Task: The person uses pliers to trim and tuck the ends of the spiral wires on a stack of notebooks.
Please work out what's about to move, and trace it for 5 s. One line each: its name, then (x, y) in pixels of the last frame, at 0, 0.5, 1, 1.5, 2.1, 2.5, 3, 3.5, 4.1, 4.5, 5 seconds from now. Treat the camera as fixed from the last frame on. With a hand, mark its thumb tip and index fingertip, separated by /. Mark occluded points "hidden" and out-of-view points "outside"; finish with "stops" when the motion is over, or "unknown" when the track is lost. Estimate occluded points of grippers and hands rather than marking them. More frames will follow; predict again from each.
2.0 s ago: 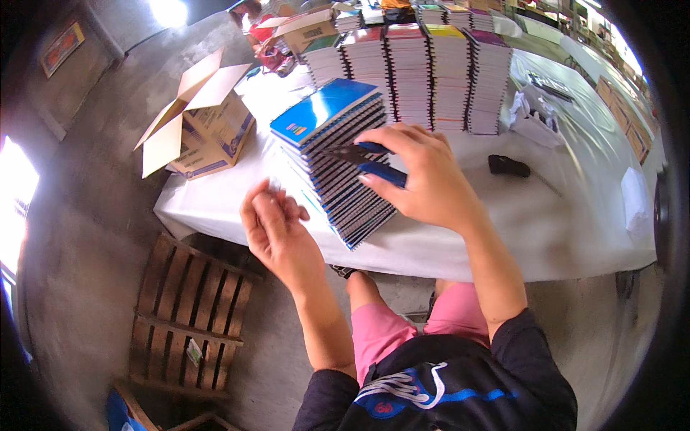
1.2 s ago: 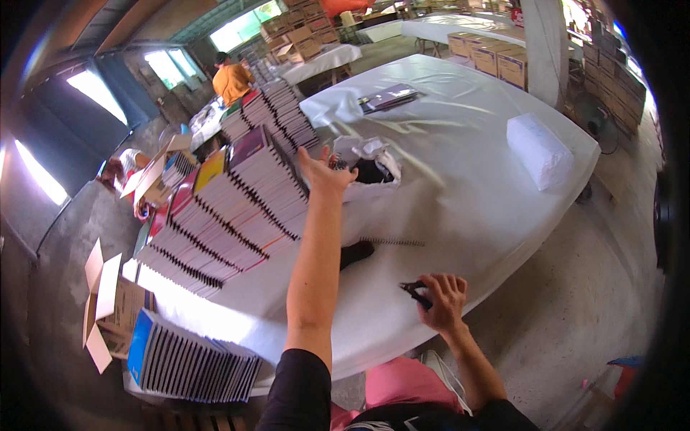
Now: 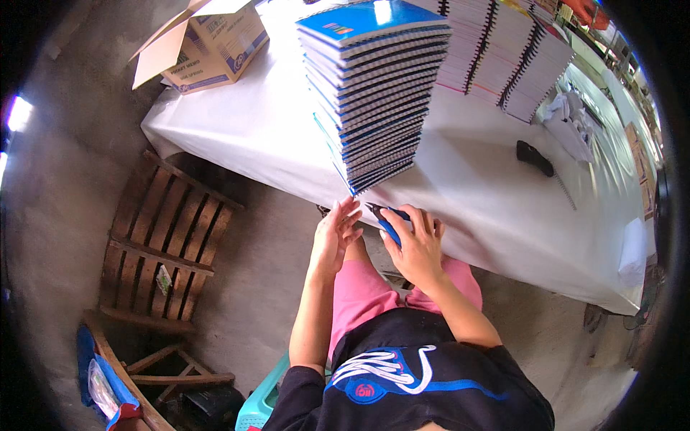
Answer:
blue-handled pliers: (386, 219) (371, 215) (382, 215) (372, 214) (369, 209) (372, 212) (368, 210) (366, 204) (368, 203) (364, 215) (368, 203)
left hand: (338, 204)/(352, 200) (345, 198)/(353, 197) (348, 196)/(353, 196) (348, 197)/(353, 195) (344, 190)/(350, 195) (340, 186)/(348, 193) (340, 187)/(347, 193) (335, 185)/(345, 192) stops
right hand: (388, 235)/(388, 212) (370, 228)/(372, 208) (380, 227)/(383, 205) (368, 222)/(367, 208) (369, 221)/(370, 196) (371, 222)/(377, 196) (363, 217)/(363, 198) (366, 215)/(369, 191) (366, 216)/(372, 187) (358, 214)/(356, 200) (364, 216)/(372, 184)

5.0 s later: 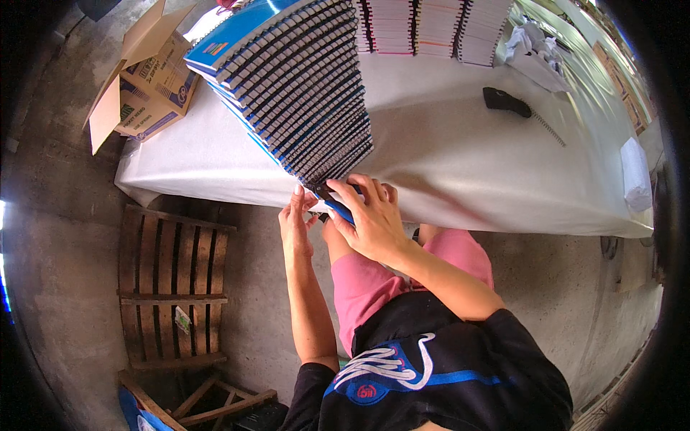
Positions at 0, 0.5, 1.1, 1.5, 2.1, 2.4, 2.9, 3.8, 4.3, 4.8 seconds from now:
blue-handled pliers: (335, 201) (337, 204) (332, 199) (328, 196) (331, 194) (335, 205) (321, 192) (327, 196) (323, 184) (318, 188)
right hand: (336, 216)/(333, 182) (334, 220)/(331, 195) (331, 215)/(327, 189) (333, 208)/(328, 179) (334, 208)/(332, 173) (326, 212)/(321, 194) (329, 207)/(323, 172) (318, 209)/(315, 185) (321, 198)/(320, 159) (316, 203)/(317, 175)

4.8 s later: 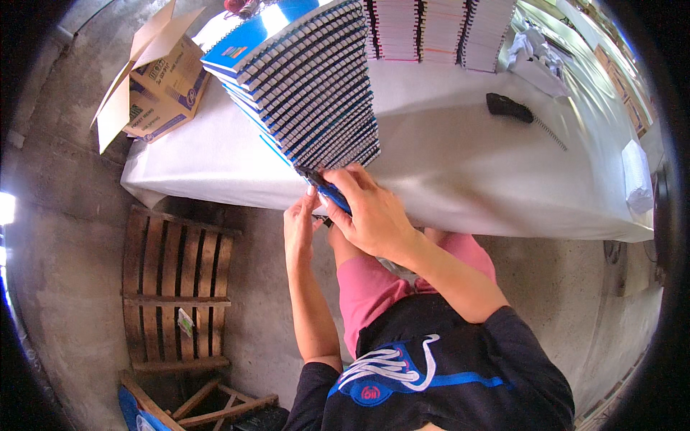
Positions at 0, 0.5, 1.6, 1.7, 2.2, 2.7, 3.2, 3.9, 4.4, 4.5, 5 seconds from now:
blue-handled pliers: (328, 190) (333, 183) (333, 181) (334, 182) (330, 172) (329, 173) (329, 180) (327, 171) (326, 164) (322, 163) (329, 159)
left hand: (307, 189)/(317, 196) (308, 187)/(318, 194) (253, 164)/(240, 150) (254, 160)/(236, 146) (266, 148)/(239, 136) (272, 147)/(247, 137) (277, 148)/(245, 138) (273, 147)/(243, 137) (257, 140)/(226, 128) (264, 137)/(231, 125) (263, 137)/(231, 126)
right hand: (325, 205)/(327, 177) (333, 199)/(333, 161) (327, 194)/(326, 164) (326, 195)/(325, 167) (334, 185)/(331, 146) (332, 187)/(326, 153) (321, 198)/(321, 174) (322, 188)/(325, 156) (323, 180)/(327, 137) (321, 180)/(323, 144) (325, 175)/(329, 132)

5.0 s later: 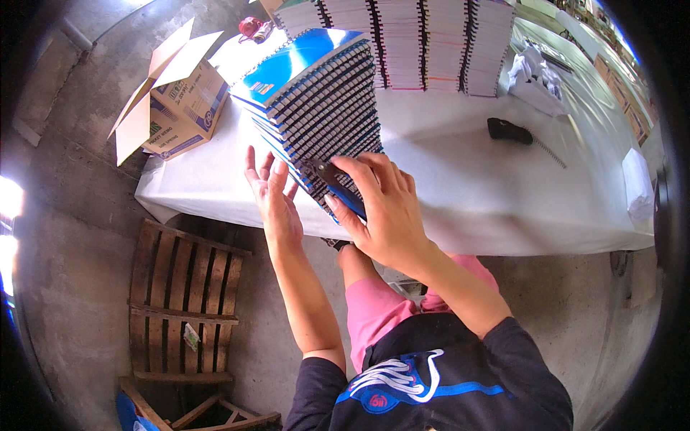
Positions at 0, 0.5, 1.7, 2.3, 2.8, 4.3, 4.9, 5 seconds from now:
blue-handled pliers: (340, 186) (335, 197) (326, 178) (330, 167) (334, 168) (325, 169) (322, 150) (326, 158)
left hand: (280, 164)/(250, 151) (285, 160)/(250, 149) (274, 148)/(241, 138) (270, 142)/(236, 134) (270, 143)/(236, 134) (270, 132)/(233, 126) (260, 117)/(223, 114) (259, 120)/(224, 115)
right hand: (336, 201)/(340, 162) (324, 208)/(327, 184) (323, 194)/(328, 162) (325, 183)/(332, 145) (324, 187)/(333, 148) (319, 172)/(313, 167) (315, 170)/(324, 140) (311, 173)/(323, 150)

